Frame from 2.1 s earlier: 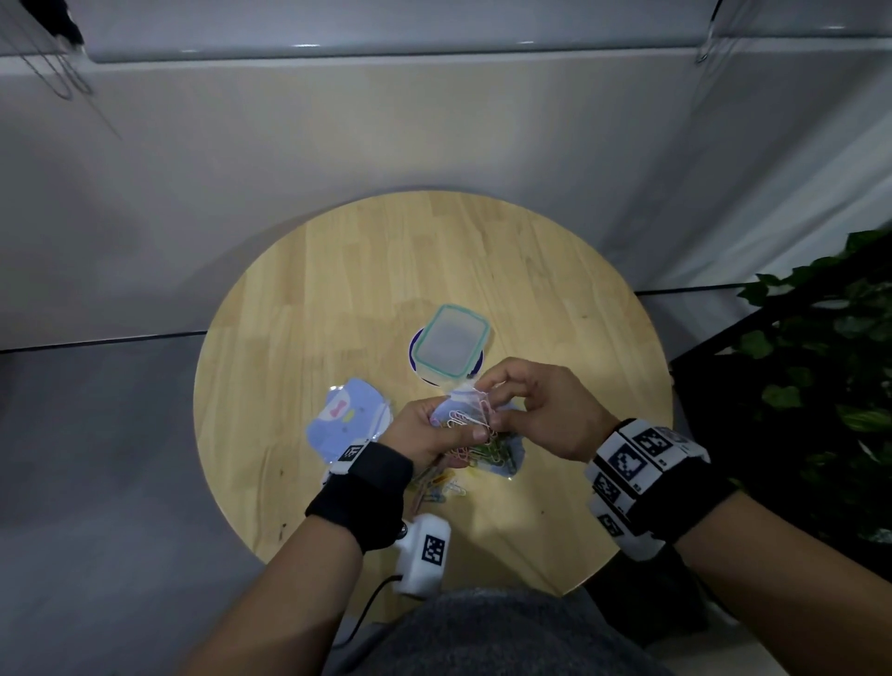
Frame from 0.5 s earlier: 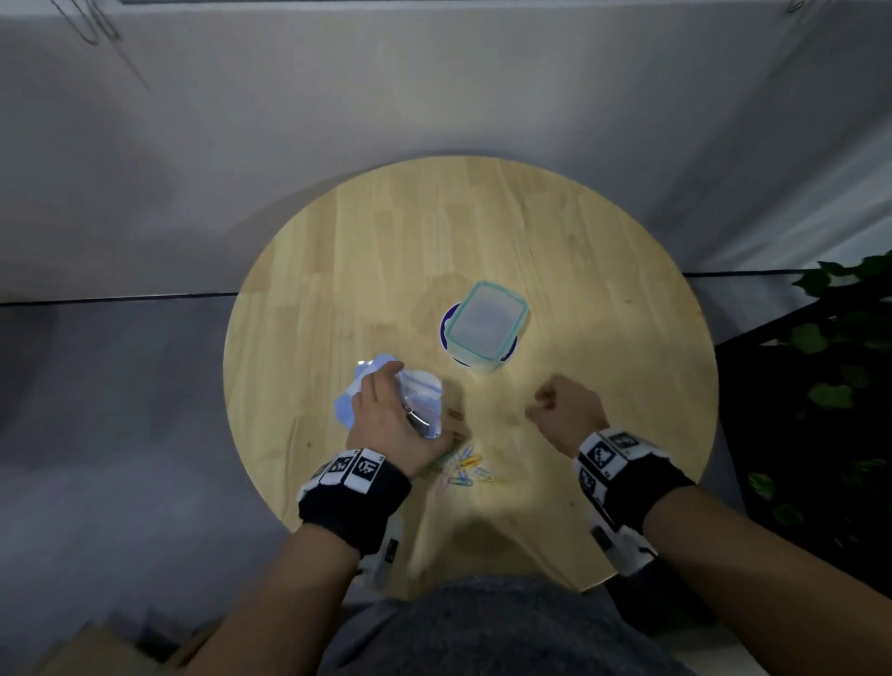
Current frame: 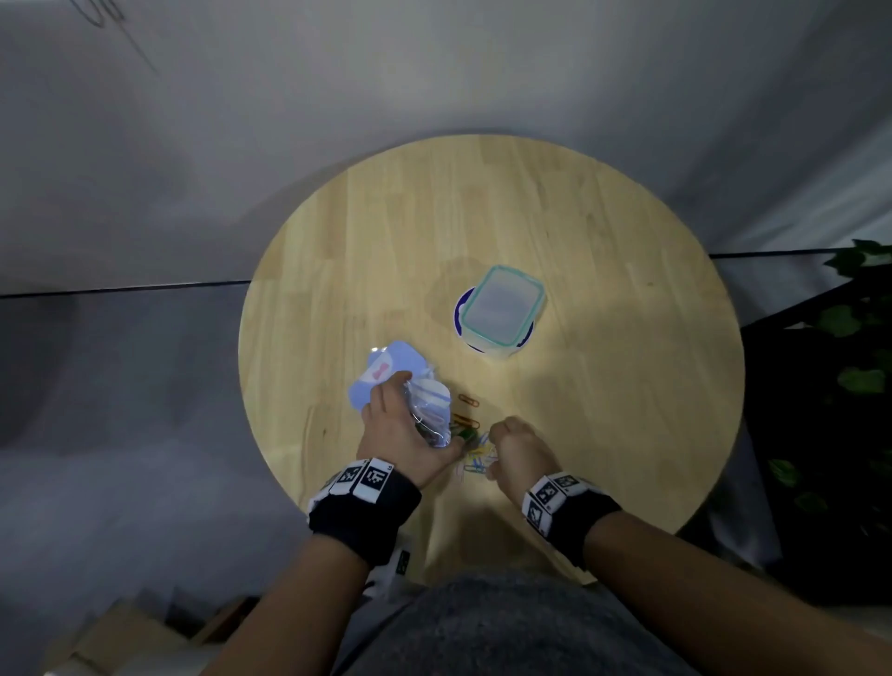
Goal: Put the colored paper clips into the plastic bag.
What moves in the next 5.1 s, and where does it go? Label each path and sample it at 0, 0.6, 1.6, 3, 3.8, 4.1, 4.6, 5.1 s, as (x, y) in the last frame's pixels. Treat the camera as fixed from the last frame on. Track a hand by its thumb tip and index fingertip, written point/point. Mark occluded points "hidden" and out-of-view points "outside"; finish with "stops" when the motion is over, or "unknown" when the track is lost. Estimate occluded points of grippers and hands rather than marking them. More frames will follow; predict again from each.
clear and blue zip plastic bag: (431, 411) (445, 421) (445, 400) (406, 419) (436, 417) (477, 396) (483, 388) (476, 386)
small bunch of colored paper clips: hidden hidden hidden hidden (496, 416) (500, 346) (490, 374) (477, 392)
left hand: (455, 440)/(408, 378) (485, 449)/(425, 389) (488, 429)/(425, 365) (446, 443)/(383, 387) (457, 443)/(417, 390) (504, 424)/(452, 364) (509, 399)/(463, 346) (506, 399)/(453, 347)
right hand: (490, 465)/(494, 436) (532, 454)/(529, 449) (532, 501)/(519, 445) (486, 457)/(474, 427) (499, 426)/(502, 421) (492, 361)/(500, 361) (489, 383)/(493, 389) (488, 370)/(480, 376)

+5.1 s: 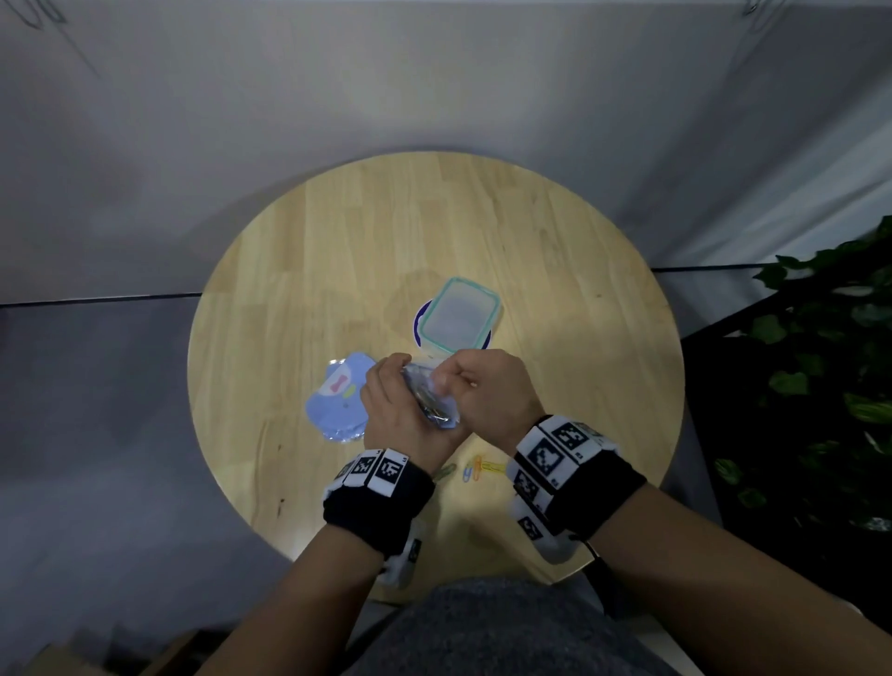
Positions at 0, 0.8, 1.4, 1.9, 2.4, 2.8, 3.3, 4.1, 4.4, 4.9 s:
clear and blue zip plastic bag: (432, 396) (395, 436) (363, 440) (371, 436) (378, 446) (380, 448) (406, 435) (442, 403) (437, 408) (361, 446)
small bunch of colored paper clips: (433, 401) (393, 448) hidden hidden hidden hidden hidden hidden hidden hidden
bunch of green and yellow paper clips: (446, 473) (446, 473) (446, 473) (413, 460) (424, 469) (428, 475) (450, 408) (458, 396) (440, 404) (348, 447)
left hand: (462, 408)/(409, 358) (420, 461)/(373, 407) (395, 460)/(340, 413) (408, 455)/(347, 407) (407, 466)/(357, 415) (402, 471)/(357, 422) (427, 462)/(385, 410) (476, 416)/(422, 367) (473, 422)/(418, 369) (407, 462)/(339, 423)
right hand: (443, 380)/(435, 385) (471, 448)/(482, 435) (441, 460)/(440, 446) (457, 469)/(443, 454) (441, 488)/(444, 455) (463, 471)/(446, 456) (456, 418)/(457, 419) (464, 384)/(450, 379) (450, 390)/(434, 383) (462, 422)/(445, 393)

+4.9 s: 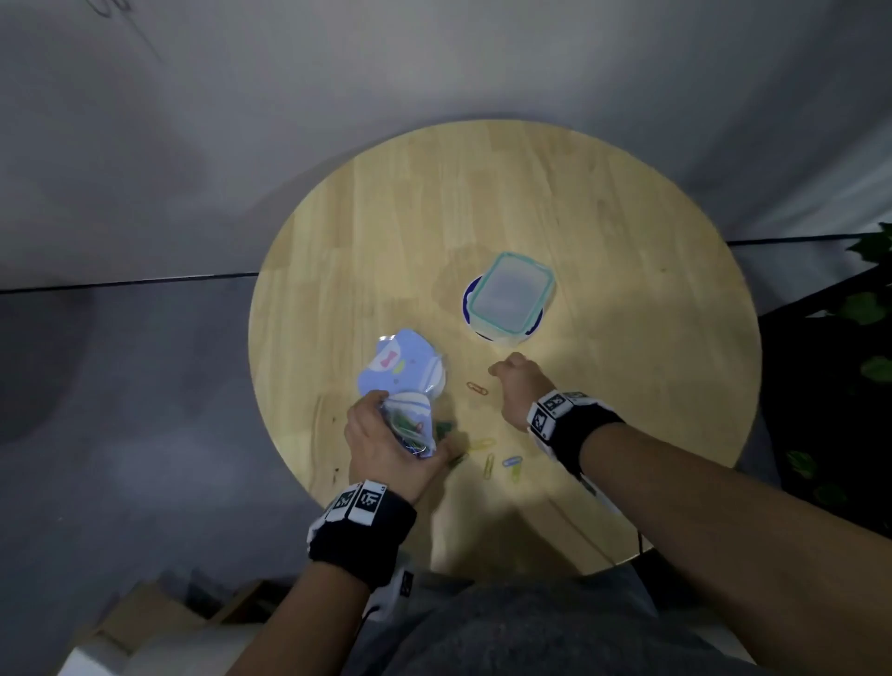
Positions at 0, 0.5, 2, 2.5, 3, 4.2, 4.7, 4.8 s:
clear and blue zip plastic bag: (410, 422) (402, 432) (427, 431) (441, 433) (452, 430) (468, 411) (439, 418) (438, 417)
bunch of green and yellow paper clips: (407, 422) (399, 433) (423, 431) (437, 436) (448, 434) hidden hidden hidden
bunch of green paper clips: (445, 429) hidden (515, 450) (515, 453) (517, 451) (468, 402) (438, 412) (436, 412)
left hand: (456, 440)/(388, 399) (441, 451)/(382, 407) (462, 455)/(407, 402) (472, 459)/(422, 403) (481, 457)/(434, 400) (515, 441)/(452, 379) (486, 444)/(421, 385) (485, 444)/(420, 386)
right hand: (510, 402)/(493, 372) (438, 442)/(429, 425) (563, 485)/(539, 466) (552, 454)/(539, 451) (542, 447)/(528, 432) (518, 448)/(530, 425) (511, 462)/(511, 454) (516, 462)/(517, 445)

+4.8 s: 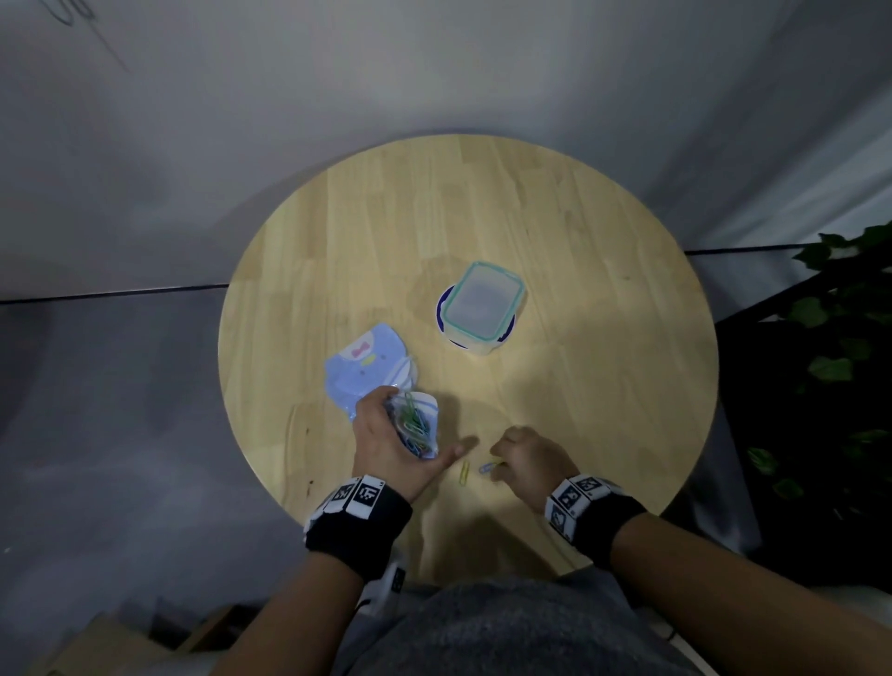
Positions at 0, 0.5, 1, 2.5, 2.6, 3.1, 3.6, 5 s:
clear and blue zip plastic bag: (415, 424) (421, 429) (414, 430) (429, 416) (414, 416) (381, 426) (385, 426) (441, 347)
blue and yellow paper clips: (491, 466) (484, 464) (482, 462) (426, 412) (410, 413) hidden hidden hidden
left hand: (461, 449)/(397, 393) (464, 454)/(401, 397) (457, 455)/(394, 398) (480, 443)/(415, 388) (463, 442)/(396, 390) (430, 448)/(361, 398) (432, 449)/(363, 399) (476, 369)/(413, 321)
right hand: (493, 467)/(493, 450) (510, 466)/(497, 449) (506, 461)/(487, 445) (473, 382)/(471, 377) (481, 418)/(471, 416) (485, 474)/(469, 464) (482, 474)/(459, 464) (435, 367)/(441, 317)

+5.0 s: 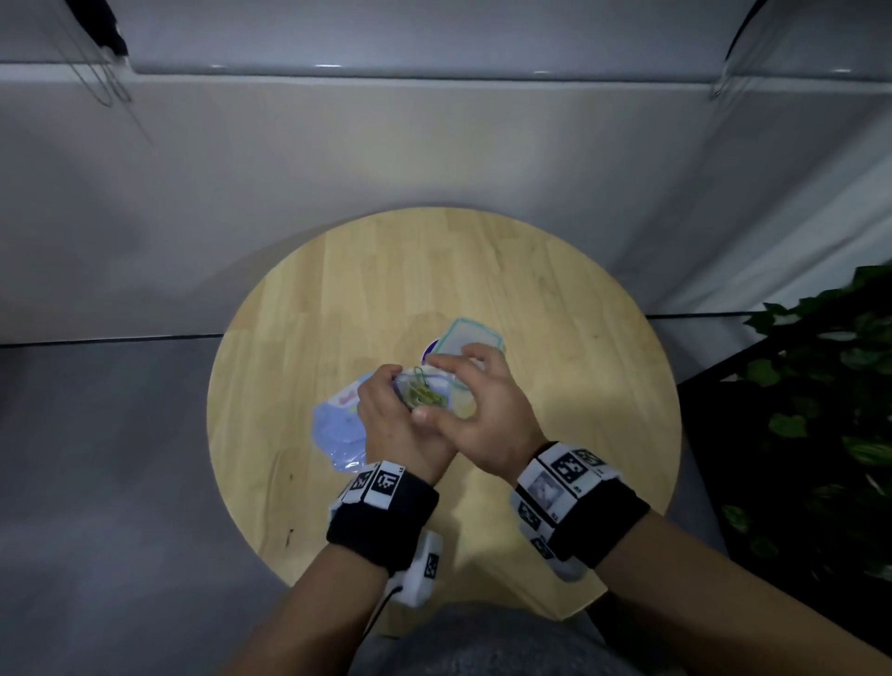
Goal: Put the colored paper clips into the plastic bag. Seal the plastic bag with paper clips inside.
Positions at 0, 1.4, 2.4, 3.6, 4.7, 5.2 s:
clear and blue zip plastic bag: (426, 392) (493, 373) (510, 403) (521, 383) (516, 381) (508, 366)
left hand: (458, 413)/(402, 368) (503, 393)/(498, 378) (510, 372)/(518, 363) (509, 344)/(525, 357) (501, 330)/(516, 341) (502, 333)/(493, 349)
right hand: (421, 409)/(427, 365) (491, 365)/(496, 330) (526, 411)/(510, 378) (546, 383)/(546, 327) (524, 361)/(511, 372) (535, 346)/(550, 344)

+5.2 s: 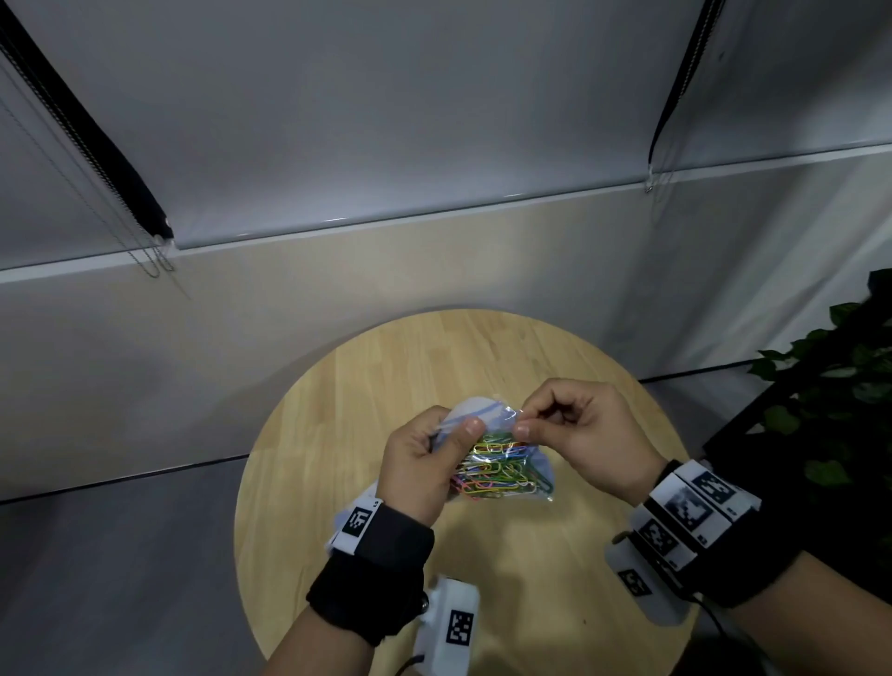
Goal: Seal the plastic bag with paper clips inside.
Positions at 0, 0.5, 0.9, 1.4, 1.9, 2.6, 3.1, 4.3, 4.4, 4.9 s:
clear and blue zip plastic bag: (492, 452) (479, 465) (482, 471) (485, 486) (490, 498) (496, 483) (502, 477) (508, 490) (512, 500) (556, 523)
left hand: (482, 423)/(478, 438) (472, 434)/(476, 430) (478, 435)/(483, 434) (485, 448)/(484, 458) (498, 456)/(495, 464) (488, 453)/(494, 465) (478, 449)/(470, 462) (486, 461)/(485, 464) (494, 474)/(491, 478) (478, 465)/(465, 437)
right hand: (513, 430)/(523, 427) (515, 435)/(517, 437) (507, 434)/(514, 447) (507, 445)/(509, 456) (509, 457)/(513, 467) (503, 451)/(513, 461) (512, 445)/(519, 454) (497, 454)/(502, 464) (504, 466)/(513, 478) (572, 507)/(584, 516)

